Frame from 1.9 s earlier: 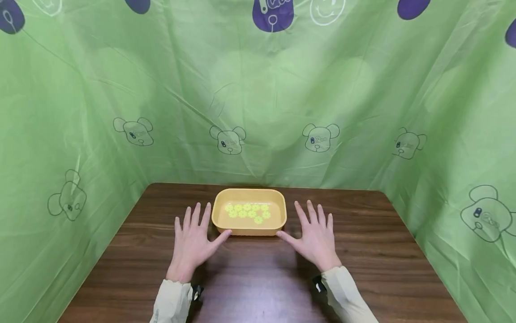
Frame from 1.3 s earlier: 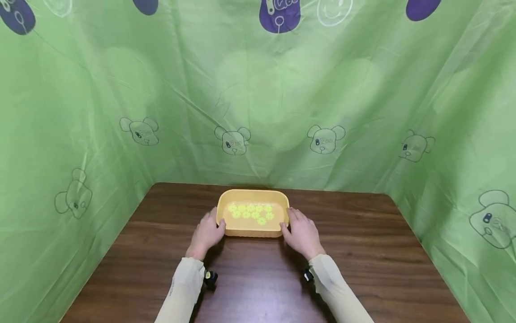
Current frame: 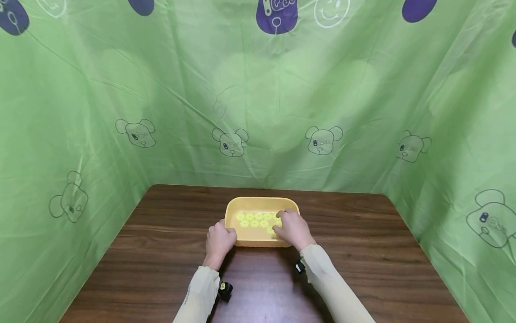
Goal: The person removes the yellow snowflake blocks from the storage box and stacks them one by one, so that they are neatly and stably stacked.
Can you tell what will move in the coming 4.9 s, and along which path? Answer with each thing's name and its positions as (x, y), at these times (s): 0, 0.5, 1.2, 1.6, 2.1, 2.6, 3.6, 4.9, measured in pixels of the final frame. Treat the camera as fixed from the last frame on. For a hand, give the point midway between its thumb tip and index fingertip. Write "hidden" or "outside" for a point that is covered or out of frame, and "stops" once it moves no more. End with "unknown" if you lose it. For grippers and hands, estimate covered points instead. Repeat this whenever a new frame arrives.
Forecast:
yellow storage box: (262, 222) (263, 222) (263, 222) (263, 222) (252, 223) stops
yellow snowflake block: (271, 231) (271, 232) (272, 229) (285, 213) (307, 225) (312, 231) stops
left hand: (227, 232) (227, 233) (227, 232) (226, 232) (215, 234) (215, 232) stops
right hand: (276, 224) (272, 235) (270, 232) (285, 213) (308, 223) (313, 229) (311, 232) (266, 226)

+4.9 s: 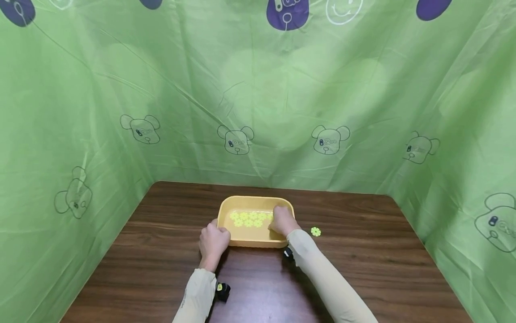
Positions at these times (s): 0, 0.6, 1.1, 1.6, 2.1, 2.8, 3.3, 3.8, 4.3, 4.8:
yellow snowflake block: hidden (270, 224) (270, 223) (276, 209) (319, 202) (319, 225) (317, 228) stops
right hand: (271, 226) (272, 228) (269, 226) (274, 209) (319, 200) (321, 224) (319, 229) stops

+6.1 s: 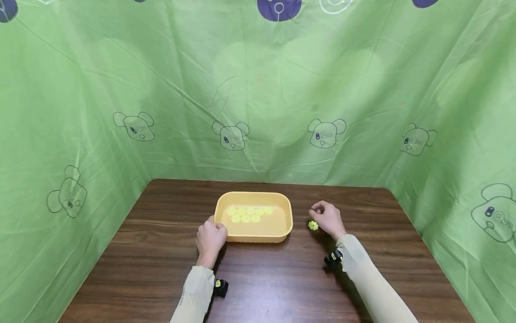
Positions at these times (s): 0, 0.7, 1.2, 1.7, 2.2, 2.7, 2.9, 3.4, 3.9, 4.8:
yellow snowflake block: (268, 210) (268, 210) (268, 210) (267, 212) (267, 213) (268, 210) (273, 207) (300, 207) (314, 218) (314, 224)
right hand: (311, 212) (268, 199) (270, 213) (269, 216) (268, 216) (267, 212) (273, 208) (302, 206) (316, 217) (316, 223)

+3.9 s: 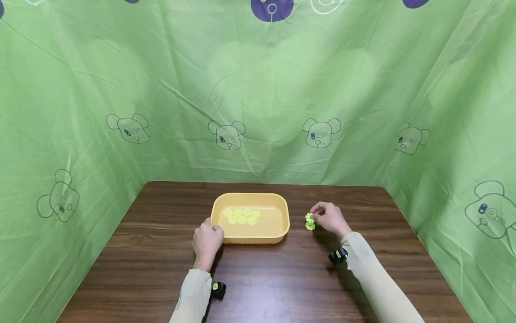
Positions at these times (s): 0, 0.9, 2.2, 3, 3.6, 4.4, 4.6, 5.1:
right hand: (312, 216) (311, 222) (312, 223) (311, 224) (309, 217) (263, 199) (255, 208) (255, 217)

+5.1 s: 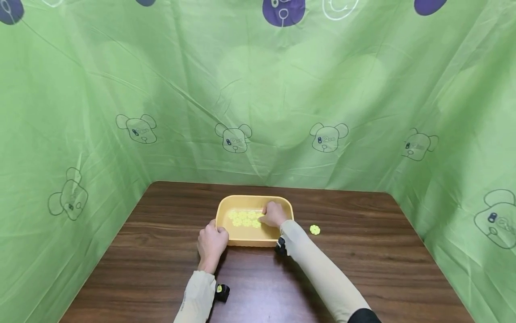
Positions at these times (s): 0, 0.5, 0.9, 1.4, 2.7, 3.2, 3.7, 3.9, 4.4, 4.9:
yellow snowflake block: (260, 216) (260, 214) (261, 212) (270, 202) (316, 222) (315, 226) stops
right hand: (260, 220) (261, 219) (263, 215) (272, 203) (318, 222) (317, 226) stops

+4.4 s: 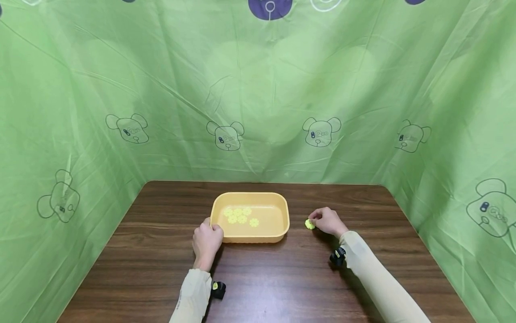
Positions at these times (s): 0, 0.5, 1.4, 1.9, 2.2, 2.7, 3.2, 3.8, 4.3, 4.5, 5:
yellow snowflake block: (254, 222) (254, 222) (254, 222) (254, 222) (254, 222) (255, 223) (253, 223) (250, 215) (278, 200) (295, 195) (308, 209)
right hand: (310, 222) (311, 223) (308, 206) (270, 198) (252, 217) (253, 226) (252, 227) (248, 216) (280, 199) (296, 195) (309, 208)

